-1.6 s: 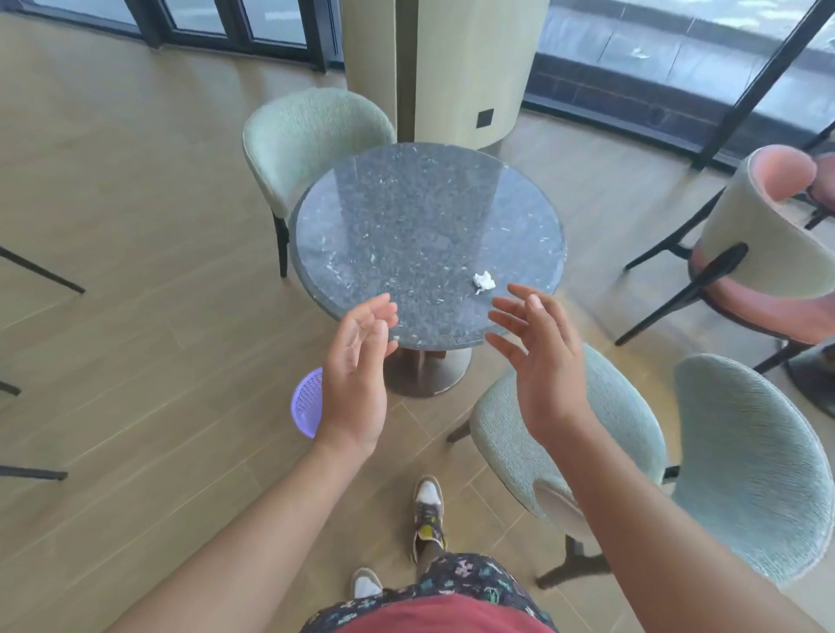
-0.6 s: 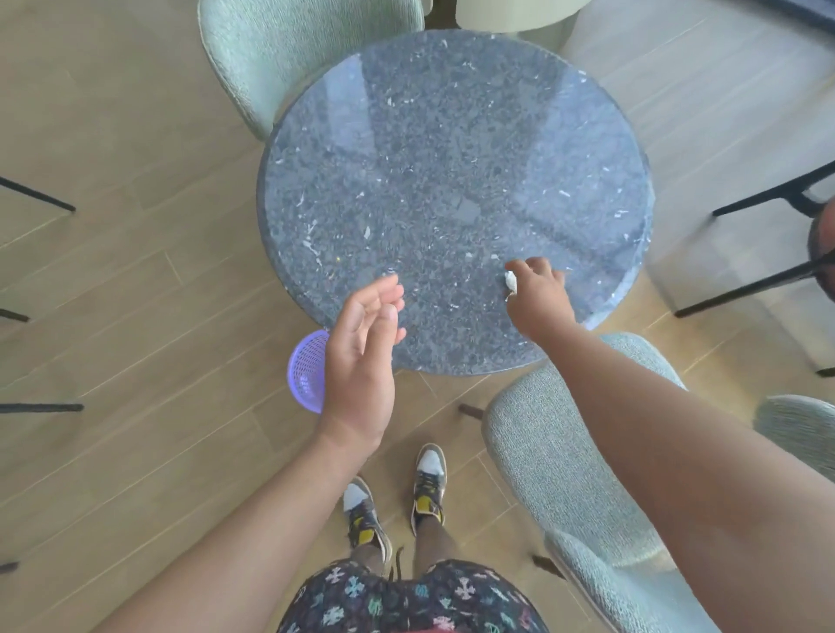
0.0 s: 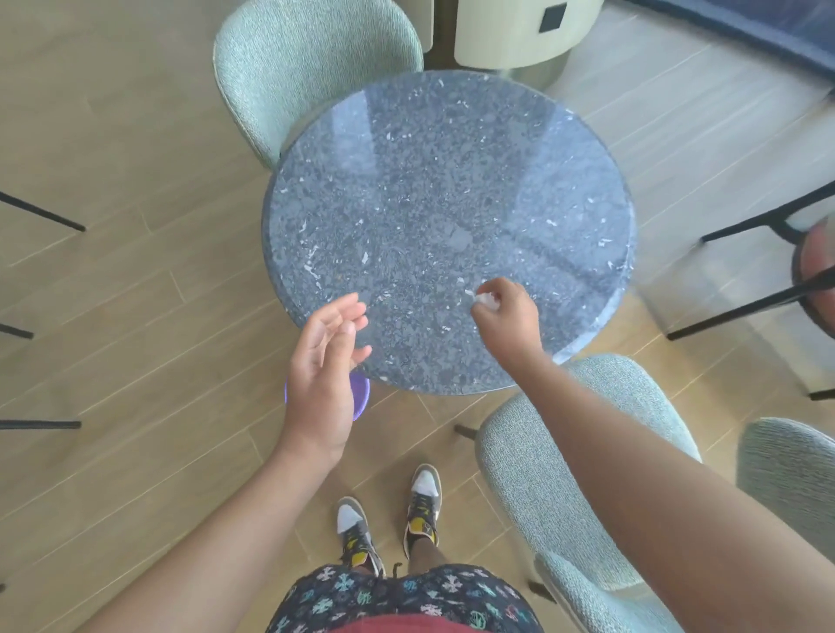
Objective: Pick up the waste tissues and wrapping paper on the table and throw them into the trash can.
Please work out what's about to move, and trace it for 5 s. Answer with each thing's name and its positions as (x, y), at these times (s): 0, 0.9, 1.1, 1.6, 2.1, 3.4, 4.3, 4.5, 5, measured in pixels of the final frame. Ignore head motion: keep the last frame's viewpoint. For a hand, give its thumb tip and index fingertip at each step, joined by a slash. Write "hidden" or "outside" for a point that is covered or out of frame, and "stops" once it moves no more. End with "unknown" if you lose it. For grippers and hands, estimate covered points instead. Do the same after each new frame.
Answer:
small crumpled white tissue: (487, 301) (253, 341) (171, 368) (267, 398) (330, 408) (317, 394) (317, 394) (317, 394) hidden
left hand: (349, 319)/(358, 298) outside/(11, 391) outside (150, 431)/(157, 412) (253, 430)/(258, 418) outside outside outside outside
right hand: (481, 304)/(477, 294) (185, 368)/(180, 358) (80, 398)/(72, 392) (231, 401)/(229, 397) (308, 411)/(308, 406) (62, 432)/(83, 405) outside outside outside

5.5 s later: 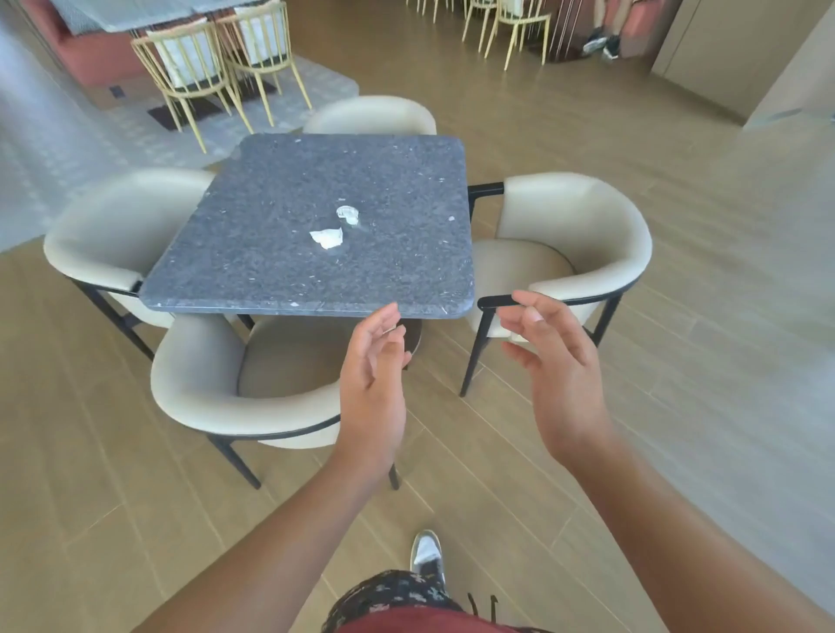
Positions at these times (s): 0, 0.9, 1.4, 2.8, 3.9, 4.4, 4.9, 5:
folded white tissue: (327, 238) (327, 238) (327, 238) (306, 203) (301, 203) (302, 206) (306, 368) (321, 441)
crumpled printed wrapping paper: (348, 215) (348, 215) (348, 215) (348, 215) (359, 167) (351, 146) (288, 263) (279, 317)
left hand: (392, 331)/(398, 306) (373, 176)/(363, 166) (346, 189)/(332, 179) (296, 194)/(302, 183) (291, 195)/(296, 184) (289, 190)/(293, 185) (288, 360)/(286, 343) (303, 444)/(295, 419)
right hand: (524, 313)/(508, 298) (434, 119)/(425, 126) (395, 117)/(388, 122) (371, 131)/(366, 130) (354, 175)/(344, 157) (343, 159)/(334, 134) (293, 286)/(266, 266) (285, 342)/(254, 328)

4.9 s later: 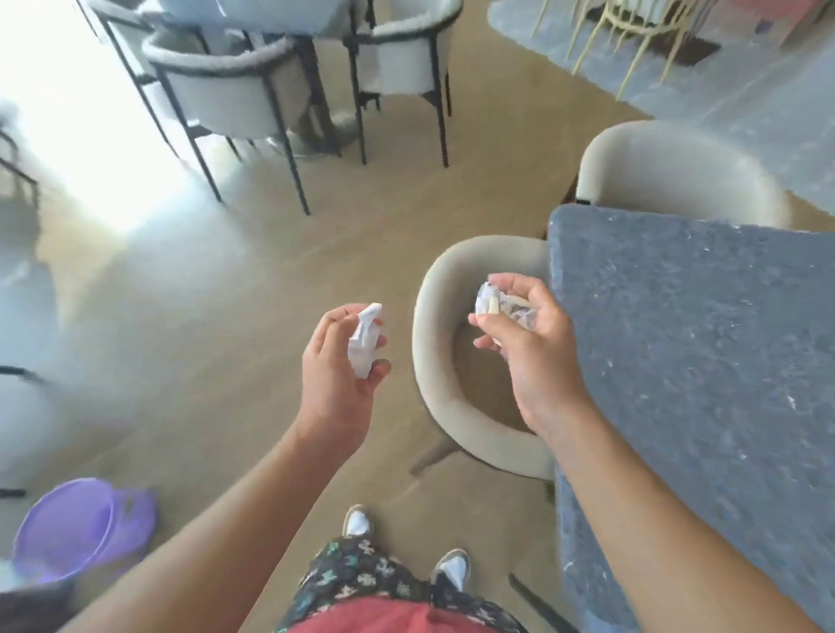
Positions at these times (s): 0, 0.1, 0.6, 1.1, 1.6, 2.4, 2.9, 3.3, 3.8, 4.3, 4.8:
folded white tissue: (364, 341) (292, 356) outside outside outside (31, 542) (103, 527) (107, 514) stops
crumpled printed wrapping paper: (504, 308) (425, 303) outside outside outside (36, 467) (102, 467) (97, 475) (112, 503) stops
left hand: (363, 319)/(375, 313) (271, 339)/(280, 327) outside outside outside outside (37, 541)/(49, 546) outside outside outside outside
right hand: (477, 318)/(486, 282) (391, 316)/(392, 280) outside outside outside outside (18, 493)/(16, 484) (6, 501)/(3, 489) (30, 501)/(31, 490) outside outside

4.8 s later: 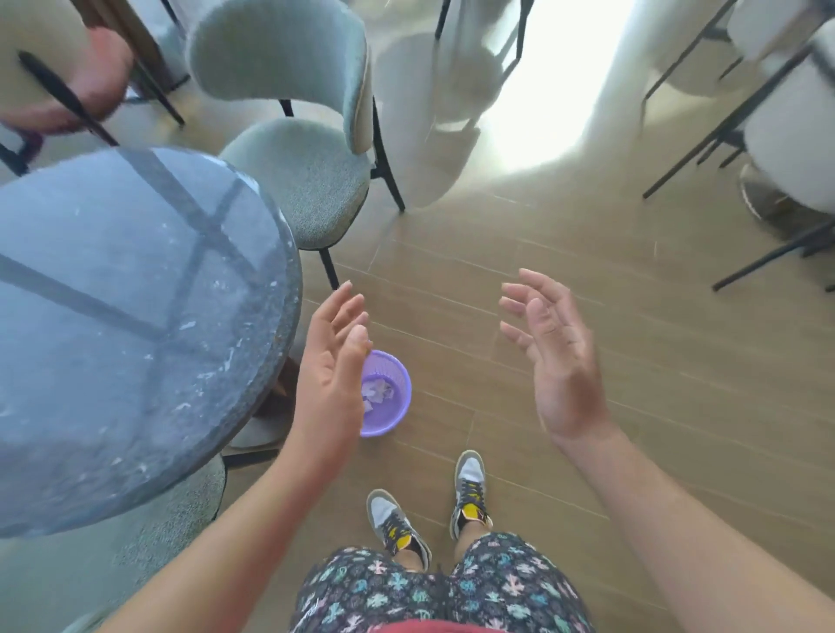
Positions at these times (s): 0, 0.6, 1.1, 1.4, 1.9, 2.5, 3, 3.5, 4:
left hand: (360, 329)/(357, 286) (506, 178)/(520, 130) (793, 51)/(780, 29) outside outside outside outside outside outside
right hand: (531, 302)/(516, 278) (751, 215)/(699, 188) outside outside outside outside outside outside outside

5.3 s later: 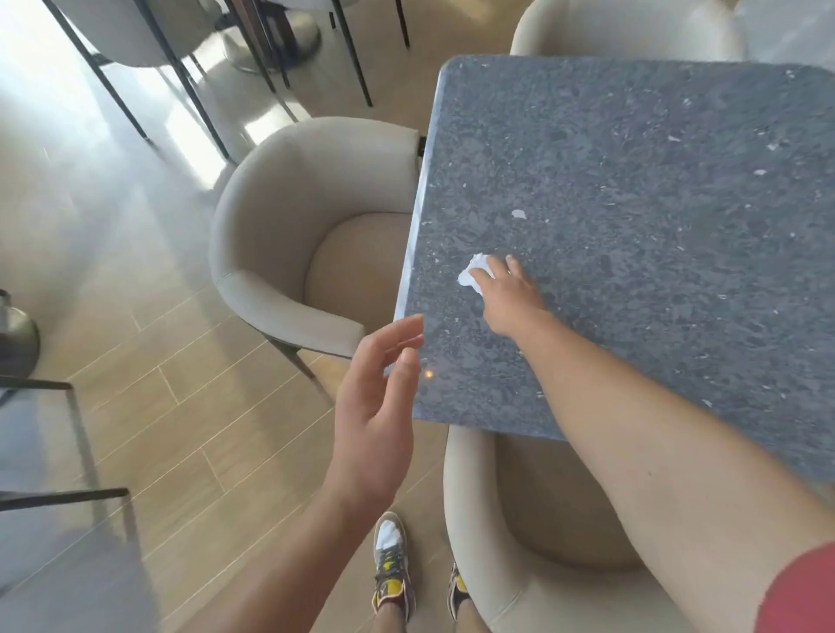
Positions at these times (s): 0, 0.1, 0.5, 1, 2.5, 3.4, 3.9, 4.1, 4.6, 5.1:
large crumpled white tissue: (475, 271) (471, 269) (479, 293) (516, 340) outside hidden hidden hidden hidden hidden
left hand: (402, 348)/(421, 324) (394, 343)/(412, 317) (360, 335)/(381, 310) (297, 361)/(322, 329) unknown
right hand: (497, 306)/(475, 271) (491, 303)/(466, 271) (478, 298)/(483, 294) (496, 352)/(501, 313) unknown

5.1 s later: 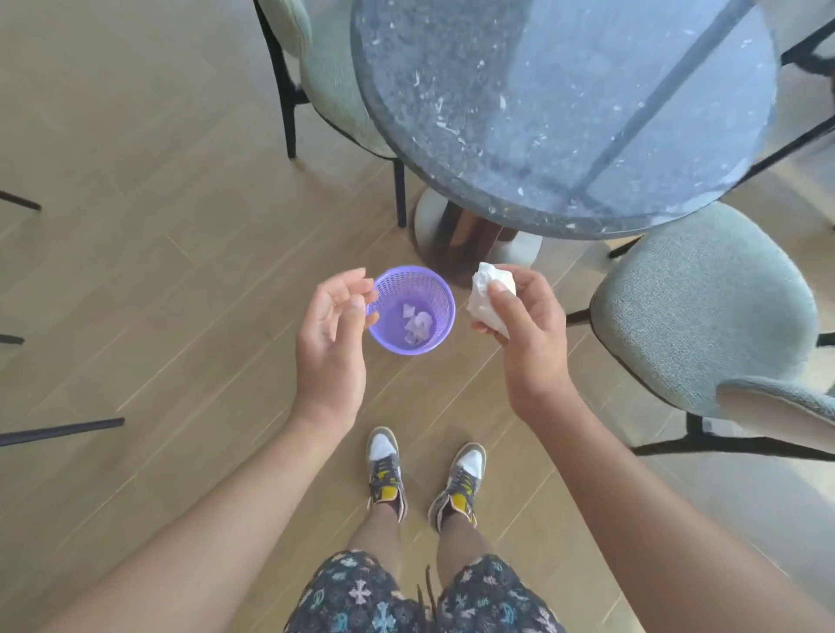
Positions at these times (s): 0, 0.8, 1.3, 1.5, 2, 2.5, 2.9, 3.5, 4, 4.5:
large crumpled white tissue: (491, 298) (440, 321) (417, 323) (417, 323) (417, 323) (417, 323) (417, 323) (417, 323) hidden hidden
left hand: (358, 294)/(366, 277) (380, 308)/(385, 297) (371, 307)/(374, 298) (368, 294)/(372, 285) (397, 259)/(403, 238) (543, 258)/(557, 190) outside unknown
right hand: (493, 281)/(487, 273) (426, 310)/(432, 304) (421, 294)/(427, 288) (445, 285)/(444, 276) (528, 274)/(521, 258) outside outside unknown

